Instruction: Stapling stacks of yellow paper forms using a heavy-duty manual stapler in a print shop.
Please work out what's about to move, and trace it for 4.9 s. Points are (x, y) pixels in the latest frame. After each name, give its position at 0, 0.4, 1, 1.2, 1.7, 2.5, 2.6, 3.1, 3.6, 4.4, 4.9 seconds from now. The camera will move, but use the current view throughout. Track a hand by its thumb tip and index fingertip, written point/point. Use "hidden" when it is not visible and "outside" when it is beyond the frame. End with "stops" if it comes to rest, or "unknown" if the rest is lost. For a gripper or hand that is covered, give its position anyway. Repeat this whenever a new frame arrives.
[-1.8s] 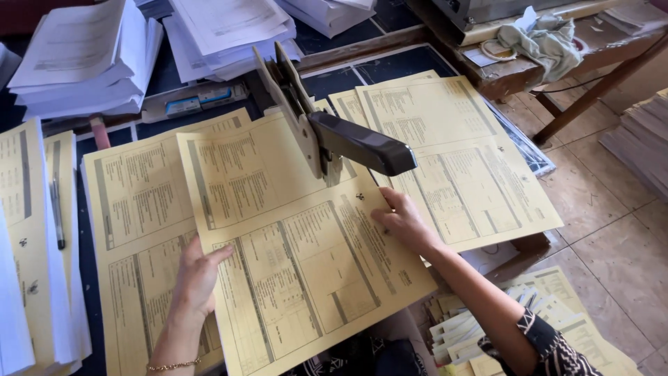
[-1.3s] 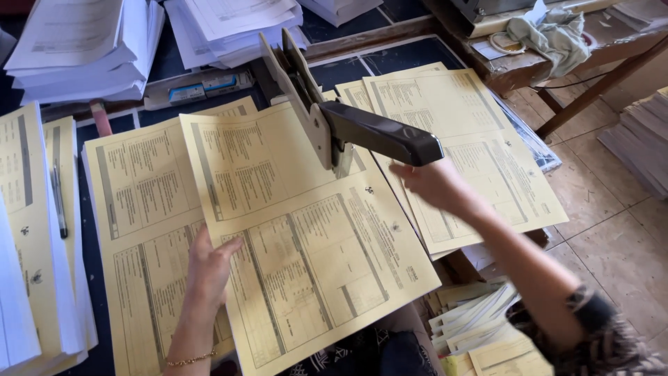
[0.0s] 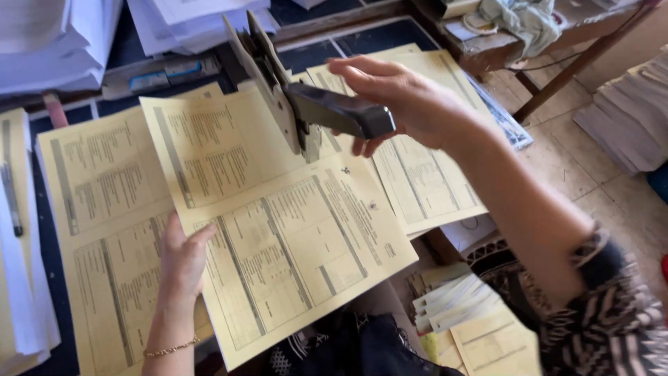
black stapler lever handle: (342, 111) (342, 111) (342, 111) (342, 111) (335, 149) hidden hidden hidden hidden hidden hidden
yellow form booklet: (280, 211) (312, 187) (337, 179) (340, 177) (346, 180) (317, 169) (309, 161) (312, 162) (316, 163) (309, 169) (318, 167)
left hand: (217, 223)/(179, 204) (267, 204)/(251, 182) (279, 192)/(251, 169) (276, 191)/(253, 169) (270, 186)/(247, 164) (274, 186)/(262, 157) (269, 188)/(258, 161) unknown
right hand: (345, 82)/(327, 64) (413, 168)/(417, 165) (420, 165)/(426, 156) (401, 129)/(402, 120) (314, 158)/(299, 103) (500, 120)/(491, 73) (568, 175)/(576, 152) (468, 233)/(472, 216) (467, 246)/(462, 220) (448, 222)/(452, 212) (477, 249)/(470, 213)

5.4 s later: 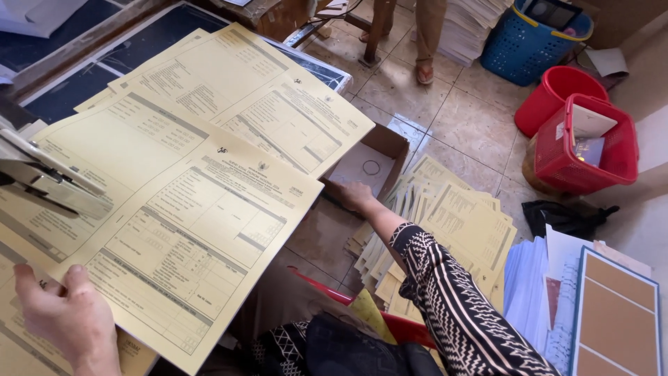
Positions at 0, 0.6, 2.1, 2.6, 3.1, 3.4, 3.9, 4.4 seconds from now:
yellow form booklet: (151, 204) (155, 201) (265, 113) (243, 113) stops
yellow form booklet: outside outside outside outside outside outside outside (74, 299)
left hand: (72, 275)/(27, 259) (75, 271)/(22, 259) (86, 261)/(46, 265) (58, 266)/(47, 269) (27, 283)/(29, 279) (14, 287)/(22, 281) outside outside
right hand: (328, 188)/(324, 175) (347, 197)/(334, 183) (323, 158)/(323, 156) (277, 228)/(285, 245) (99, 298)/(85, 284) (34, 345)/(67, 310) (119, 303)/(109, 299) (196, 225)/(200, 218)

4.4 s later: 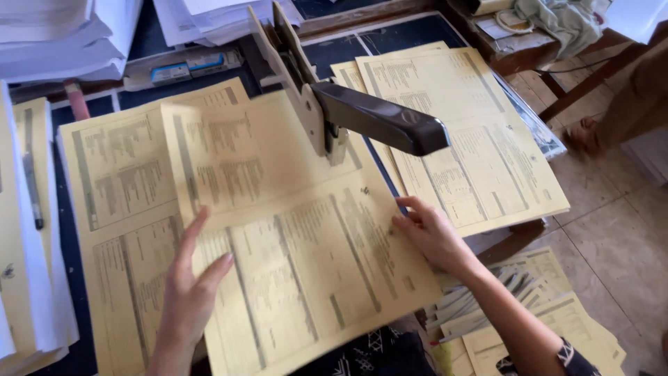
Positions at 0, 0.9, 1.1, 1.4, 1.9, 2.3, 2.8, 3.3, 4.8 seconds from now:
black stapler lever handle: (382, 118) (382, 118) (382, 118) (382, 118) (382, 118) (382, 118) (382, 118) (361, 154) (381, 121)
yellow form booklet: (297, 219) (313, 208) (313, 207) (307, 208) (302, 215) (303, 214) (302, 211) (300, 210) (375, 179)
left hand: (233, 258)/(206, 209) (239, 238)/(192, 200) (241, 240)/(195, 204) (244, 242)/(203, 213) (234, 242)/(197, 214) (230, 233)/(209, 225) (235, 238)/(228, 234) (228, 235)/(223, 226) (294, 197)/(276, 169)
right hand: (395, 215)/(394, 209) (396, 196)/(396, 203) (394, 195)/(395, 206) (396, 191)/(394, 206) (387, 186)/(393, 204) (388, 186)/(392, 202) (397, 131)/(400, 144) (358, 197)/(356, 122) (447, 181)/(453, 170)

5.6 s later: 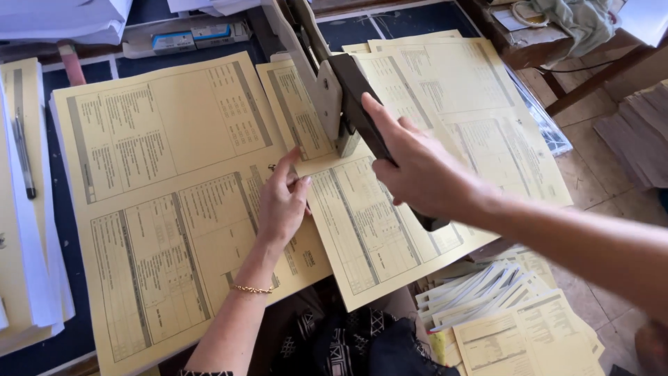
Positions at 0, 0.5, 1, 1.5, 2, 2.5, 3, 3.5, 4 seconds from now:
black stapler lever handle: (386, 141) (406, 125) (420, 102) stops
yellow form booklet: (376, 167) (383, 170) (388, 164) (502, 149) (477, 145) (470, 143) stops
yellow form booklet: (179, 190) (179, 190) (179, 190) (194, 198) (201, 193) (195, 192) (186, 194) (174, 204) (176, 202)
left hand: (307, 178)/(302, 148) (306, 183)/(284, 147) (286, 320)/(272, 256) (264, 309)/(261, 264) (248, 313)/(245, 260) (229, 291)/(235, 252) (234, 289)/(236, 246) (267, 218)/(269, 232) (263, 219)/(263, 237)
right hand: (379, 164)/(366, 99) (375, 135)/(352, 103) unknown

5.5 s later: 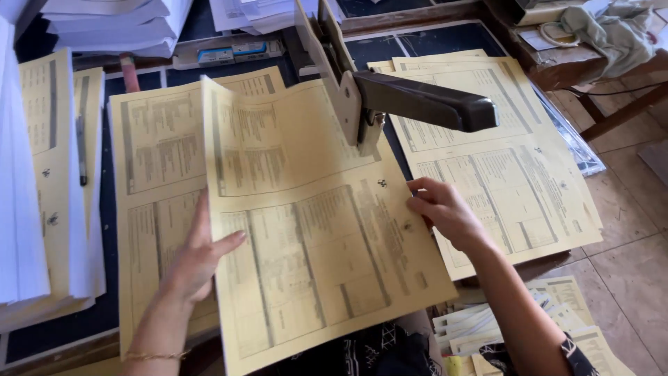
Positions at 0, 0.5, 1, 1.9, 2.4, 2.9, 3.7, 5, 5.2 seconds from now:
black stapler lever handle: (426, 101) (426, 101) (420, 117) (428, 104) (422, 106) (422, 106) (373, 130) (426, 105) (426, 105)
yellow form booklet: (318, 209) (325, 193) (325, 190) (328, 194) (402, 179) (392, 176) (384, 171) (477, 207) (483, 186)
yellow form booklet: (172, 204) (172, 204) (172, 204) (172, 204) (172, 204) (172, 204) (172, 204) (216, 194) (220, 194)
left hand: (242, 234)/(205, 184) (269, 215)/(254, 165) (270, 214)/(258, 173) (269, 213)/(221, 164) (324, 185)/(305, 150) (318, 187)/(311, 159) (320, 187)/(317, 159) (279, 300)/(280, 248) (265, 295)/(272, 243)
right hand: (406, 200)/(399, 188) (412, 186)/(413, 180) (392, 112)/(377, 93) (420, 76)/(399, 84) (467, 178)/(473, 171) (483, 161)/(485, 142) (380, 183)/(375, 128) (589, 293)/(574, 304) (565, 265)/(556, 282)

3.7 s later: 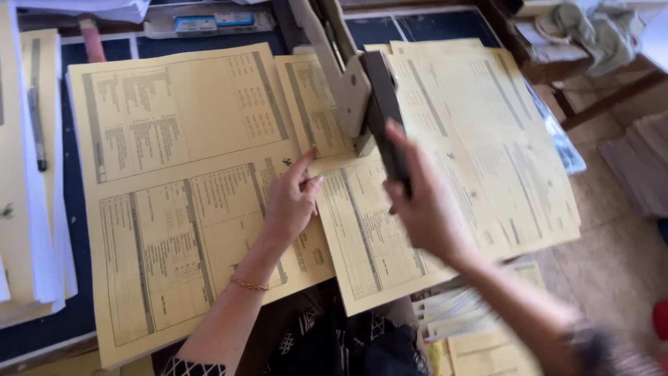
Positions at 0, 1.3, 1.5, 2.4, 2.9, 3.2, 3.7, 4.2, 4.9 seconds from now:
black stapler lever handle: (388, 125) (455, 105) (455, 105) (455, 105) (455, 105) (455, 105) (455, 105) (421, 148) (445, 106)
yellow form booklet: (391, 167) (473, 204) (479, 182) (521, 144) stops
yellow form booklet: (193, 183) (205, 185) (209, 185) (238, 201) (330, 203) (324, 199) (314, 193) (322, 196) (326, 193)
left hand: (322, 181)/(319, 151) (283, 302)/(282, 246) (269, 298)/(273, 242) (213, 328)/(215, 268) (272, 217)/(269, 172) (272, 215)/(271, 179) (275, 208)/(275, 174) (267, 210)/(268, 174) (277, 205)/(224, 159)
right hand: (395, 183)/(392, 125) (577, 290)/(561, 299) (554, 263)/(545, 278) (338, 225)/(323, 215) (424, 215)/(422, 211) (432, 200)/(424, 201) (463, 85)/(448, 88) (396, 164)/(402, 97) (427, 176)/(434, 185)

